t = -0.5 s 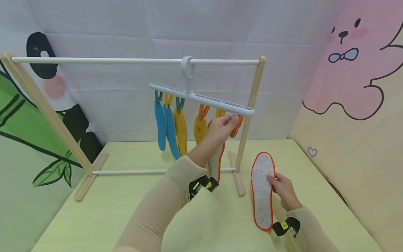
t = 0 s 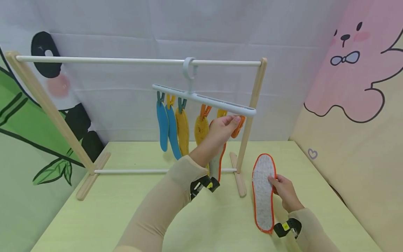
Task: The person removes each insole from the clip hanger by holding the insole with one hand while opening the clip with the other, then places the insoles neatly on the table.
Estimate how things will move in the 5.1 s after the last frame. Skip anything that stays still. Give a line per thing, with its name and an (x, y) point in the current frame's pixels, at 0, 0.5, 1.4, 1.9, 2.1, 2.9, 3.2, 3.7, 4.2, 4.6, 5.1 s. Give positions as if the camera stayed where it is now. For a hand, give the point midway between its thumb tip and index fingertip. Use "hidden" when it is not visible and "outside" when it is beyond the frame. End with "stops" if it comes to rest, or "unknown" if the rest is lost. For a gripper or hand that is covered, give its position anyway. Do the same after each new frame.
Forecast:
grey insole with orange trim: (264, 193) (263, 194) (264, 198) (265, 199) (265, 199) (264, 200) (265, 200) (264, 201) stops
right hand: (261, 178) (261, 180) (262, 182) (262, 183) (262, 183) (261, 183) (261, 183) (260, 184) stops

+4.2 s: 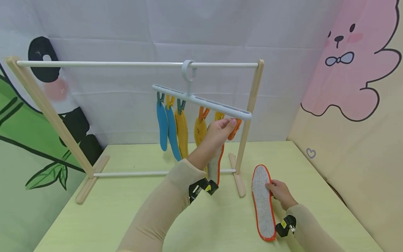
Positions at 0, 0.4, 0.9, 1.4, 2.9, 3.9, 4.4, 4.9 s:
grey insole with orange trim: (263, 202) (262, 202) (264, 203) (267, 205) (272, 207) (268, 209) (262, 213) (262, 213)

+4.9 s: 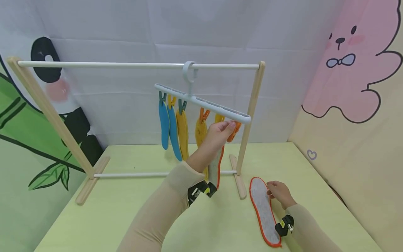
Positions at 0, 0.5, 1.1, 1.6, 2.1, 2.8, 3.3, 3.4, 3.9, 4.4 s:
grey insole with orange trim: (216, 160) (216, 160) (216, 160) (216, 160) (226, 153) (227, 157) (228, 162) (229, 162) (229, 164) (225, 166)
pale blue clip hanger: (199, 102) (199, 103) (207, 101) (207, 101) (206, 101) (208, 100) stops
left hand: (231, 124) (229, 122) (223, 120) (220, 120) (217, 122) (215, 120) (214, 118) (215, 118) (219, 118) (221, 118)
right hand: (262, 185) (254, 181) (234, 167) (227, 158) (222, 155) (223, 161) (225, 163) (225, 164) (225, 166) (223, 169)

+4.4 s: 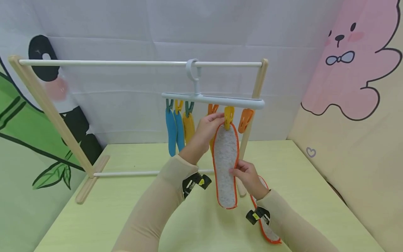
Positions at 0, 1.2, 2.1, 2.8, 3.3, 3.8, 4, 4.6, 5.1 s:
grey insole with orange trim: (225, 165) (222, 162) (222, 162) (220, 163) (218, 164) (217, 165) (217, 165) (226, 165) (228, 166)

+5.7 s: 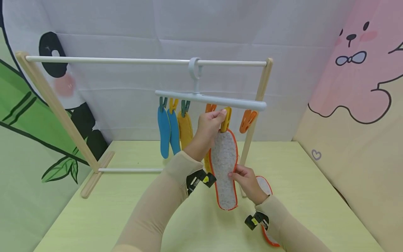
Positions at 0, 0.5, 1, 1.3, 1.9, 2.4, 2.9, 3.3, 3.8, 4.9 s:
grey insole with orange trim: (225, 169) (225, 171) (225, 172) (226, 172) (231, 173) (235, 175) (238, 176) (242, 177) (245, 175) (245, 174)
right hand: (221, 171) (222, 173) (222, 174) (223, 174) (229, 175) (232, 176) (235, 177) (239, 179) (241, 177) (243, 177)

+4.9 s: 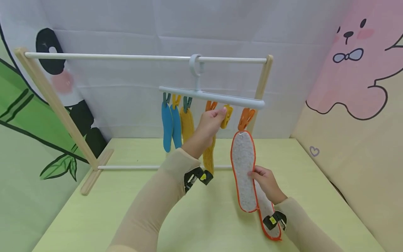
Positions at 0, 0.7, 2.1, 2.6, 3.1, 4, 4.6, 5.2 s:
grey insole with orange trim: (244, 171) (251, 170) (271, 174) (273, 182) (275, 186) (275, 193) (275, 195) (275, 200)
right hand: (242, 173) (249, 173) (267, 175) (270, 181) (271, 185) (271, 190) (271, 192) (270, 196)

